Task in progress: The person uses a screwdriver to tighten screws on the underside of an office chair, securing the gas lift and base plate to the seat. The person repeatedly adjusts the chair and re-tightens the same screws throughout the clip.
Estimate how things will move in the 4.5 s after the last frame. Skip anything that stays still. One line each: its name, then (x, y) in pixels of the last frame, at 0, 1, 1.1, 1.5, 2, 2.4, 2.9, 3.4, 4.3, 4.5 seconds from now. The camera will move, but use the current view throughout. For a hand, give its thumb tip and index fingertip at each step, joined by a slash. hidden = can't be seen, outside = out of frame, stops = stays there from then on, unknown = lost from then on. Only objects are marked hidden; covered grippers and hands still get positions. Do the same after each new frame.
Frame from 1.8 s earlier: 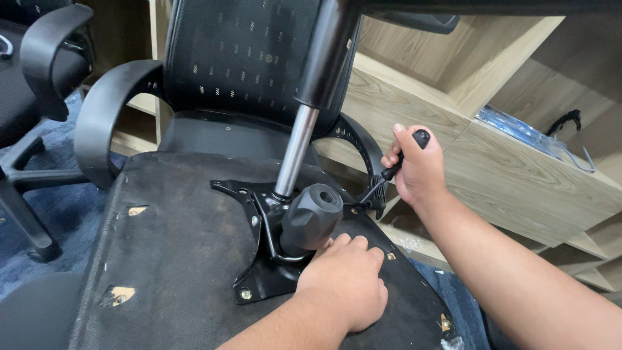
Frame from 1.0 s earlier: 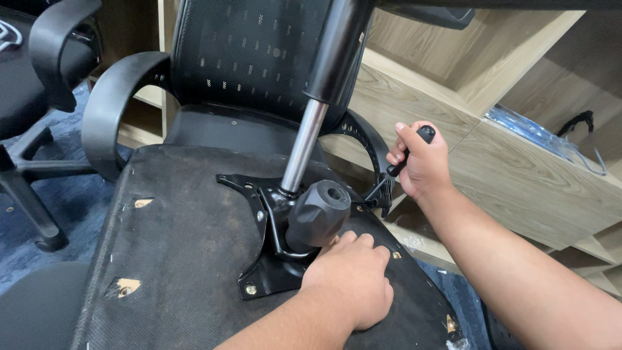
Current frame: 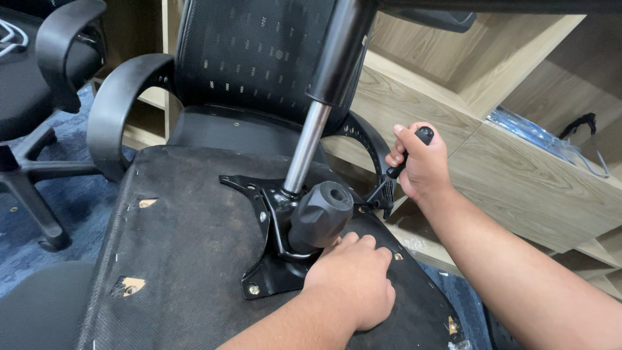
black-handled screwdriver: (398, 168) (386, 165) (386, 165) (385, 161) (382, 159) (384, 158) (382, 159) (385, 165) (387, 159) (385, 158)
right hand: (397, 130)/(412, 134) (399, 111)/(394, 128) (400, 110)/(397, 128) (393, 105)/(398, 123) (388, 104)/(396, 123) (391, 103)/(396, 118) (392, 109)/(393, 118) (403, 105)/(397, 118) (398, 108)/(396, 119) (391, 105)/(392, 116)

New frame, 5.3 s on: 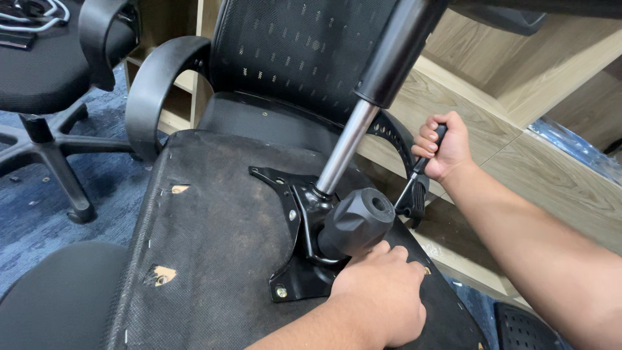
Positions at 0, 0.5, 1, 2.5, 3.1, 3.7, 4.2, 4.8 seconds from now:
black-handled screwdriver: (421, 165) (427, 168) (426, 168) (466, 240) (486, 250) (415, 248) (394, 248) (373, 235)
left hand: (414, 307)/(411, 281) (416, 307)/(411, 283) (416, 309)/(410, 282) (361, 318)/(345, 305) (250, 343)/(222, 345) outside outside outside
right hand: (436, 114)/(438, 126) (447, 116)/(447, 127) (452, 120)/(452, 130) (533, 190)/(517, 209) (598, 196)/(568, 232) (542, 203)/(497, 240) (492, 190)/(463, 216) (487, 131)/(438, 166)

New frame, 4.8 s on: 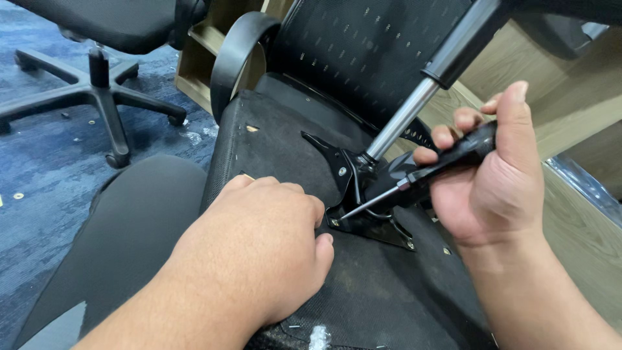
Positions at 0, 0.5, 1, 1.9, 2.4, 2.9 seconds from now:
black-handled screwdriver: (426, 173) (417, 159) (408, 152) stops
right hand: (534, 92)/(493, 116) (538, 60)/(472, 108) (506, 43)/(468, 103) (504, 57)/(467, 106) (486, 43)/(465, 104) (475, 52)/(461, 99)

